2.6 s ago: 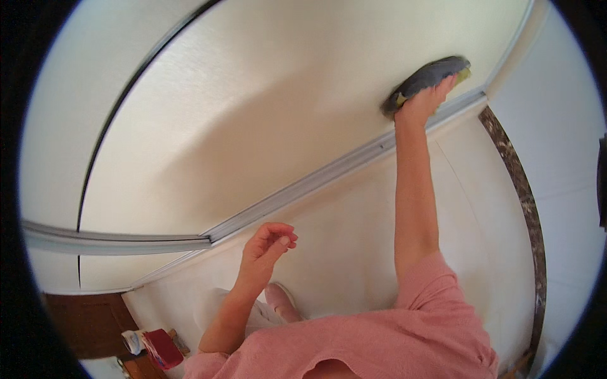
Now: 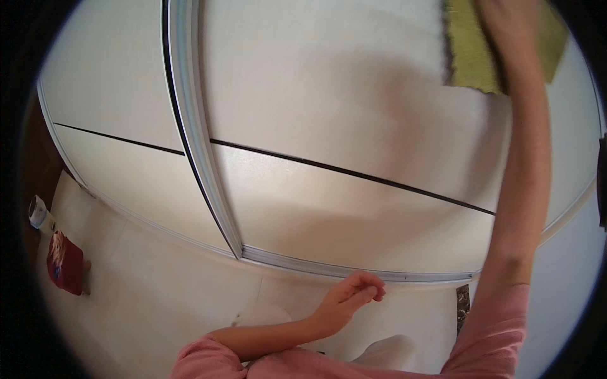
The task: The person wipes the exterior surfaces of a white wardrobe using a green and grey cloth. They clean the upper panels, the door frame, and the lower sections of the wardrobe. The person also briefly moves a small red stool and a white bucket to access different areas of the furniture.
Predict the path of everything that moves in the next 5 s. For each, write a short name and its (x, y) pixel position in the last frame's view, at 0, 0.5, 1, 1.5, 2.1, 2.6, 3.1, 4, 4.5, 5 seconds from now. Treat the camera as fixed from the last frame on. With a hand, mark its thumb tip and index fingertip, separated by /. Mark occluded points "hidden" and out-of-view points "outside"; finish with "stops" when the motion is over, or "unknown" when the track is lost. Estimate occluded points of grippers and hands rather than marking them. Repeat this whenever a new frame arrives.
green and grey cloth: (493, 45) (395, 218) (403, 294) (381, 306) outside outside (82, 347) (82, 292) (84, 296) (86, 287)
small red stool with cartoon cover: (66, 262) (66, 262) (66, 262) (66, 262) (66, 262) (66, 262) (66, 262) (70, 268) (70, 268) (72, 276)
left hand: (366, 288)/(374, 284) (364, 309)/(367, 302) (351, 286)/(352, 278) (331, 302)/(328, 302) (239, 359)/(237, 355) outside unknown
right hand: outside (393, 225)/(393, 210) (425, 279)/(416, 274) (399, 296)/(381, 294) (367, 376)/(342, 374) outside (75, 326)/(84, 334) (79, 282)/(84, 281) (83, 286)/(88, 287) (84, 277)/(88, 280)

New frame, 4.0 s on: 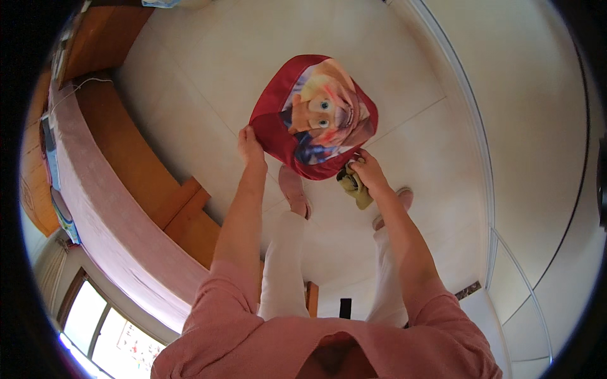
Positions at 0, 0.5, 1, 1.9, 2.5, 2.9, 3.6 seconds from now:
green and grey cloth: (355, 185) (353, 187) (364, 175) (394, 296) (451, 319) (445, 314) (458, 301)
small red stool with cartoon cover: (315, 117) (319, 119) (311, 126) (399, 252) (468, 297) (457, 298) (461, 299)
left hand: (248, 126)/(251, 125) (253, 138)/(253, 140) (256, 100)/(261, 107) (371, 195)/(367, 196) (475, 273)/(465, 273) (461, 278)/(453, 278) (453, 292)/(464, 280)
right hand: (352, 165)/(351, 152) (352, 165)/(352, 160) (356, 150)/(355, 147) (412, 279)/(410, 270) (460, 309)/(459, 304) (451, 307)/(450, 302) (455, 300)/(453, 300)

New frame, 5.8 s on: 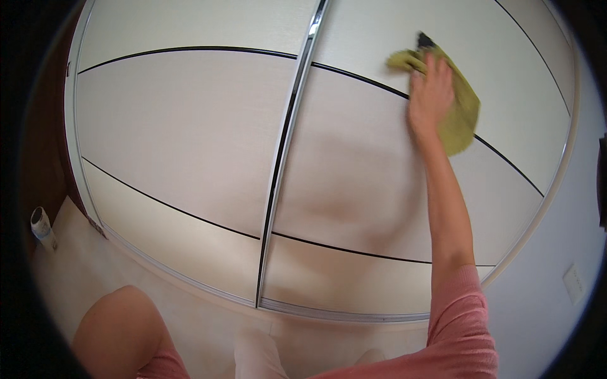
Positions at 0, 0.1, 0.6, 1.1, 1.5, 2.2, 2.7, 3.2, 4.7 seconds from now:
green and grey cloth: (448, 98) (413, 85) (341, 173) (317, 221) (397, 155) (292, 200) (475, 183) (395, 196) (486, 195)
right hand: (412, 75)/(425, 56) (371, 71)/(382, 49) (321, 161)/(315, 146) (300, 224)/(291, 212) (386, 155)/(383, 134) (282, 195)/(273, 177) (466, 169)/(485, 154) (382, 204)/(377, 183) (491, 184)/(497, 172)

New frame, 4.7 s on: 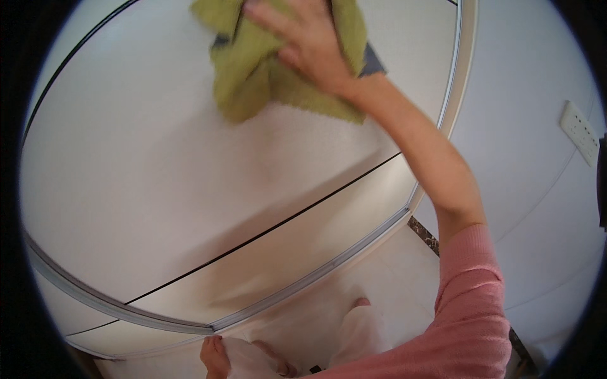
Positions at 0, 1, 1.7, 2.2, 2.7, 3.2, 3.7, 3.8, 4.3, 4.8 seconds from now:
green and grey cloth: (285, 55) (390, 135) (198, 219) (83, 252) (172, 301) (157, 295) (254, 227) (278, 214) (249, 233) (359, 178)
left hand: (219, 341)/(219, 339) (216, 344)/(219, 343) (211, 354)/(216, 351) (203, 357)/(208, 355) (199, 364)/(203, 361) (205, 360)/(210, 357) (206, 359)/(208, 355) (201, 356)/(199, 352) (146, 259)/(120, 239) (149, 259)/(118, 241)
right hand: (285, 27)/outside (385, 121)/(402, 107) (202, 225)/(173, 218) (74, 256)/(57, 248) (158, 302)/(158, 295) (150, 304)/(145, 299) (252, 224)/(235, 214) (266, 198)/(270, 176) (248, 233)/(232, 224) (365, 173)/(363, 159)

